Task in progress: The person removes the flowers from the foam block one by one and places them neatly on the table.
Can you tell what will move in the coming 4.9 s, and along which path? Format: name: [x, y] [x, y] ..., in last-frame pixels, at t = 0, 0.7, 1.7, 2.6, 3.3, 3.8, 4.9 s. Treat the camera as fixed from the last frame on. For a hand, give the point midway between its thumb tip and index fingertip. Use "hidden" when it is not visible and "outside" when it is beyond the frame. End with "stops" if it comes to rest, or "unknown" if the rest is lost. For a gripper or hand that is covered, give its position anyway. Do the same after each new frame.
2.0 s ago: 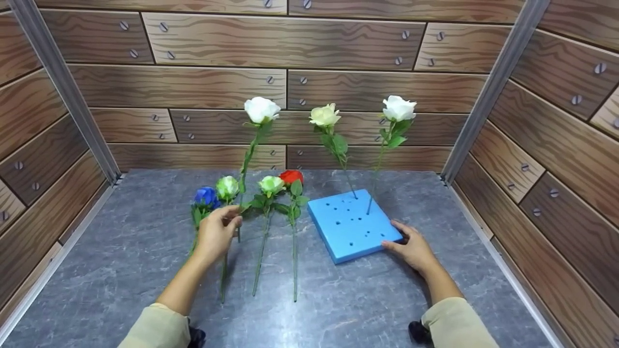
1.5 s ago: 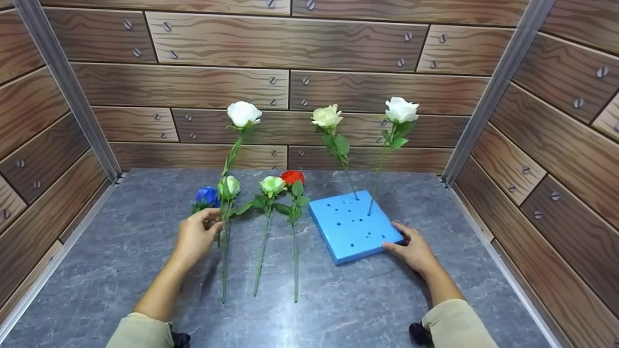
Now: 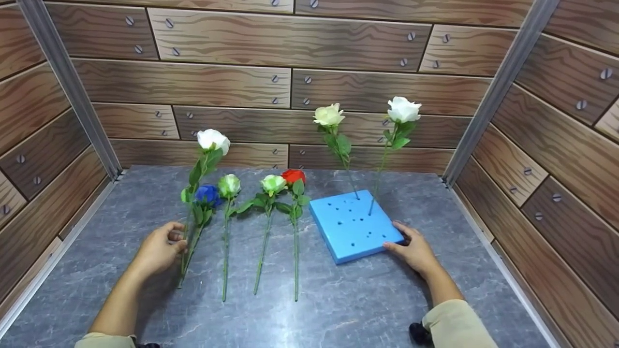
white rose: [192, 195] [177, 211] [175, 217] stops
left hand: [200, 240] [185, 252] [177, 254] [181, 245] [223, 212] [262, 209] [319, 213]

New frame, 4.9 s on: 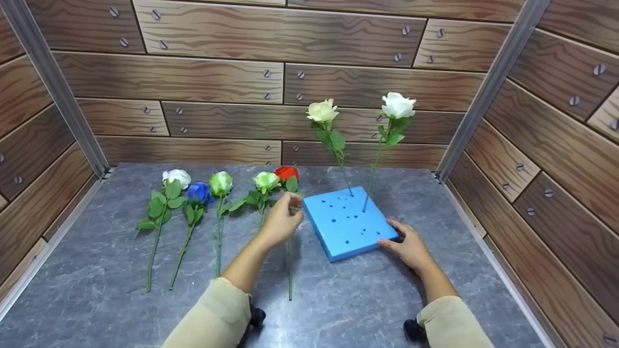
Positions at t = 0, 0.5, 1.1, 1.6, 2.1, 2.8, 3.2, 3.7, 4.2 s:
white rose: [380, 147] [380, 147] [380, 147] [380, 147] [380, 147] [380, 147] [396, 158] [380, 162] [378, 165]
left hand: [313, 211] [334, 212] [356, 216] [366, 216] [369, 213] [373, 208] stops

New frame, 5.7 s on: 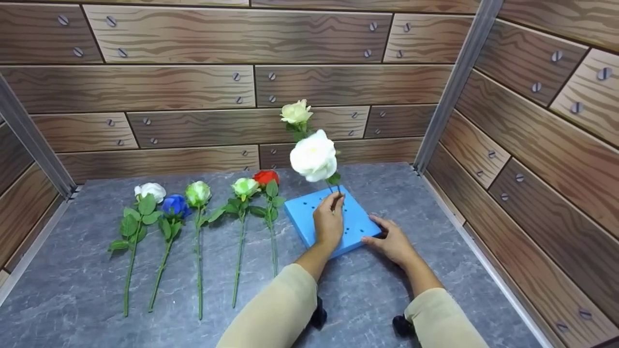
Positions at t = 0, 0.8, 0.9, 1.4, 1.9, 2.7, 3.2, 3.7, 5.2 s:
white rose: [329, 175] [331, 145] [331, 145] [319, 149] [311, 152] [301, 159] [285, 162] [271, 166] [218, 183]
left hand: [352, 199] [347, 201] [346, 202] [337, 206] [327, 211] [315, 218] [301, 219] [284, 222] [225, 238]

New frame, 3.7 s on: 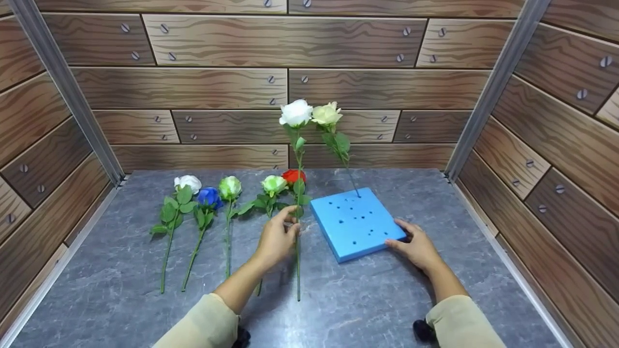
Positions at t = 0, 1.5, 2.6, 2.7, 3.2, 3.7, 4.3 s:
white rose: [300, 164] [249, 178] [198, 190] [193, 193] [170, 202] [154, 212] [149, 222]
left hand: [309, 219] [253, 230] [201, 240] [195, 242] [176, 246] [159, 254] [153, 259]

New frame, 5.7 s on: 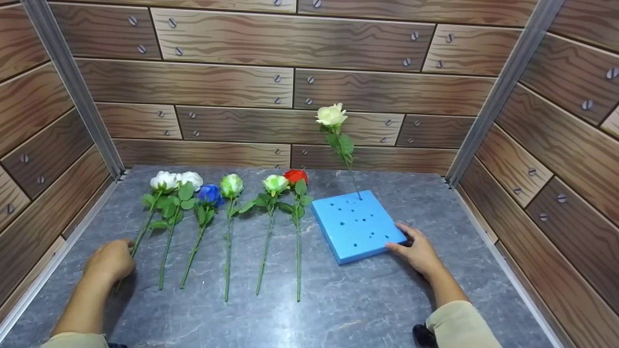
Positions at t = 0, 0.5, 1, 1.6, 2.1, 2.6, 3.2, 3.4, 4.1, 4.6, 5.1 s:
pale yellow rose: [344, 151] [344, 151] [344, 151] [344, 151] [344, 151] [344, 151] [344, 151] [344, 151] [344, 151] [353, 180] [349, 186]
left hand: [146, 255] [179, 230] [216, 219] [279, 213] [321, 213] [353, 205] [362, 200] [363, 200] [367, 200] [373, 199] [372, 199]

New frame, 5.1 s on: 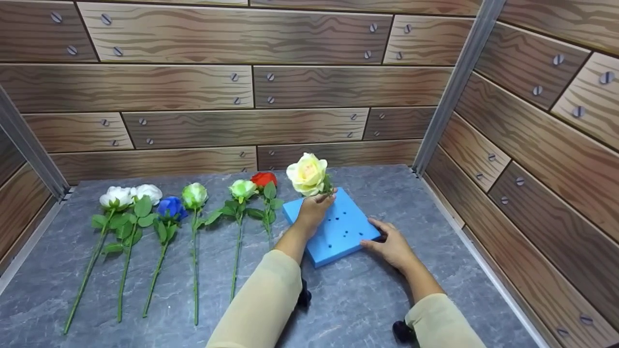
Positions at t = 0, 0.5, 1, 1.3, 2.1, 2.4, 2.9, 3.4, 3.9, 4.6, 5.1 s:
pale yellow rose: [319, 186] [316, 184] [311, 182] [312, 184] [299, 181] [291, 175] [294, 163] [303, 166] [299, 169] [293, 177] [287, 186]
left hand: [344, 196] [342, 197] [340, 197] [341, 198] [334, 193] [329, 190] [326, 185] [329, 190] [324, 195] [314, 207] [303, 207]

